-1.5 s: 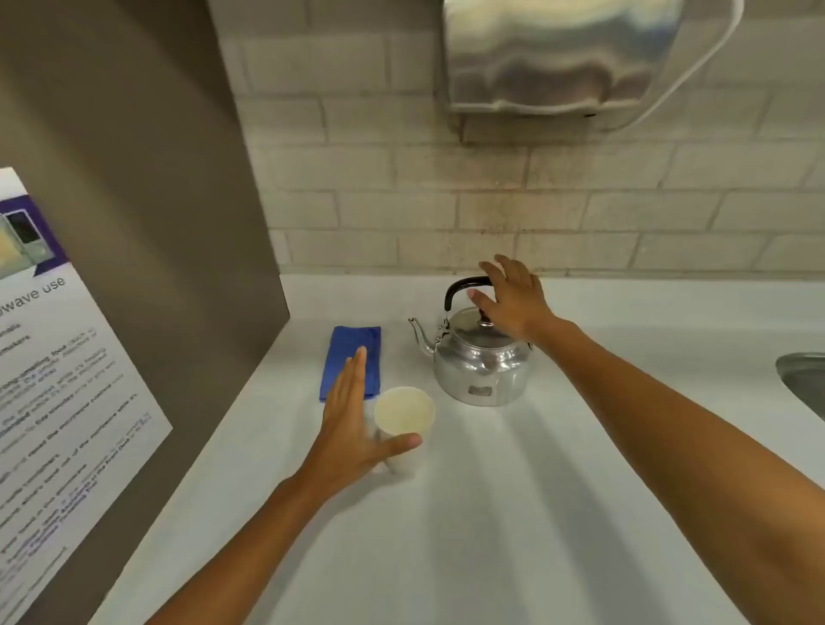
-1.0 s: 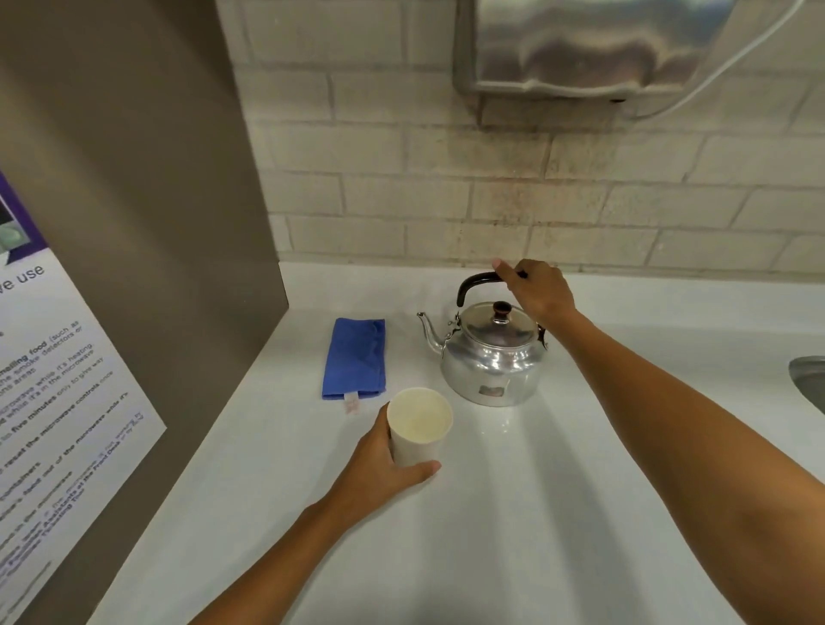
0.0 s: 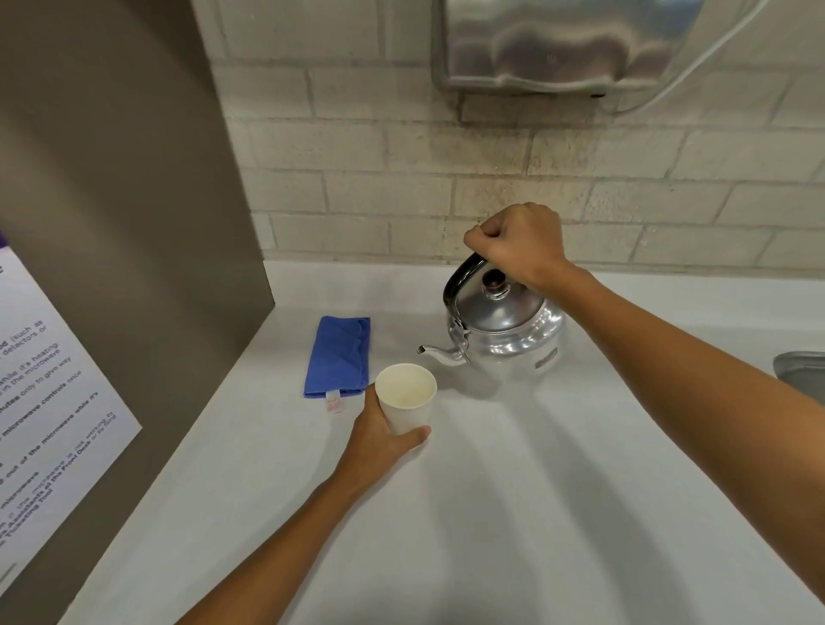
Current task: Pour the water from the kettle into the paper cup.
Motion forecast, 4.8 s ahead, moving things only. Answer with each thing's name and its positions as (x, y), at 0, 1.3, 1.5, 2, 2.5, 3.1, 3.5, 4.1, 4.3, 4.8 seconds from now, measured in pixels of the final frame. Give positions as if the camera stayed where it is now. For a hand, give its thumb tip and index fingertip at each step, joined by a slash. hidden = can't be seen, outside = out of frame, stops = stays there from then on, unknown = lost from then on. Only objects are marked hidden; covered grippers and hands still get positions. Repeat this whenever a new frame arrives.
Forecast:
silver kettle with black handle: (503, 322) (496, 307) (494, 307) (495, 302) (497, 300) (497, 300) (502, 300) (495, 335) (483, 338) (464, 334)
white paper cup: (406, 399) (409, 391) (408, 391) (409, 391) (409, 391) (409, 391) (408, 390) (403, 394) (399, 403) (397, 418)
left hand: (430, 429)/(392, 380) (433, 421)/(394, 375) (433, 421)/(394, 376) (433, 422)/(394, 376) (433, 420)/(393, 374) (434, 420)/(394, 375) (433, 417)/(392, 373) (429, 423)/(391, 376) (425, 433)/(389, 382) (424, 449)/(389, 398)
right hand: (479, 232)/(511, 254) (453, 236)/(478, 250) (449, 235)/(477, 248) (446, 233)/(475, 248) (448, 234)/(476, 244) (445, 235)/(474, 245) (452, 231)/(480, 246) (483, 232)/(508, 255) (491, 234)/(510, 259) (486, 245)/(483, 270)

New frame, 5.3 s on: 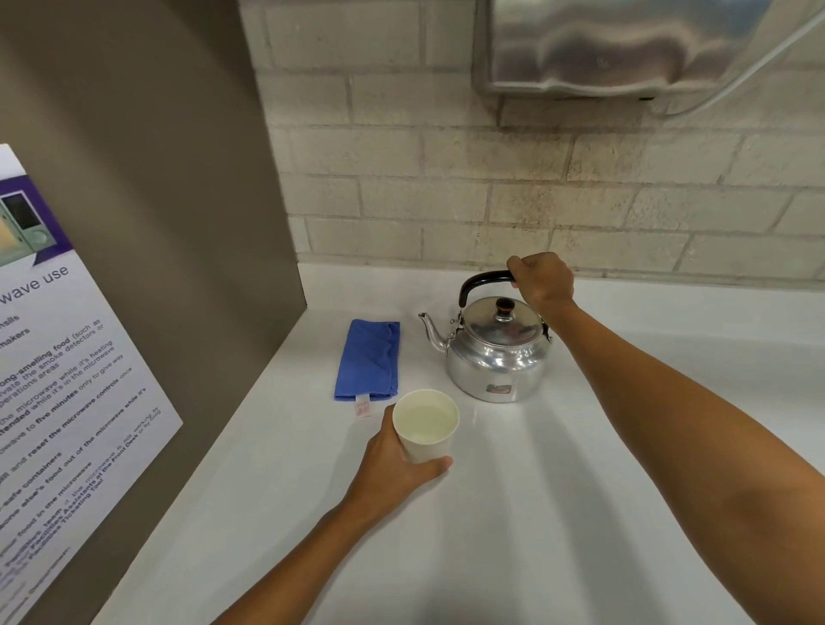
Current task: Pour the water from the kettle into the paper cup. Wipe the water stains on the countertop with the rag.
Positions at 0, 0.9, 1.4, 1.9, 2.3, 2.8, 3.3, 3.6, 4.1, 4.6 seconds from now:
blue rag: (369, 360) (369, 360) (372, 358) (374, 362) (403, 377) (397, 388) (366, 413) (348, 469) (355, 524) (364, 537)
left hand: (453, 462)/(419, 406) (407, 479)/(406, 402) (379, 355)/(372, 332) (392, 372)/(380, 343) (412, 404)/(421, 361) (399, 407)/(409, 371) (371, 426)/(373, 389) (361, 484)/(353, 436) (373, 539)/(355, 484) (380, 543)/(358, 488)
right hand: (516, 263)/(515, 288) (503, 300)/(508, 284) (453, 429)/(460, 400) (450, 445)/(471, 404) (449, 442)/(474, 400) (451, 442)/(475, 399) (452, 444)/(477, 404) stops

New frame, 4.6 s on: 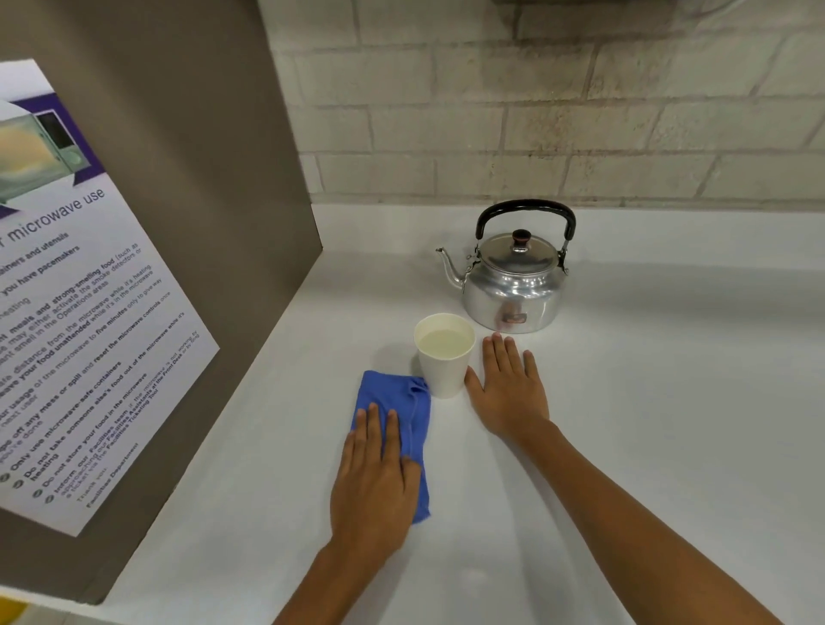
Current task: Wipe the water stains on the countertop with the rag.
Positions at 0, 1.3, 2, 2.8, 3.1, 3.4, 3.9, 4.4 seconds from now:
blue rag: (391, 438) (530, 434) (504, 373) (526, 374) (550, 439) (554, 397) (587, 440) (486, 492)
left hand: (405, 446)/(383, 401) (390, 413)/(390, 384) (394, 397)/(380, 361) (396, 397)/(381, 359) (397, 397)/(382, 360) (396, 397)/(381, 361) (396, 397)/(381, 361) (414, 414)/(416, 413)
right hand: (469, 367)/(492, 335) (491, 417)/(526, 383) (481, 372)/(467, 343) (515, 377)/(498, 346) (524, 444)/(514, 399) (534, 394)/(530, 352) (562, 433)/(561, 384) (466, 542)/(446, 489)

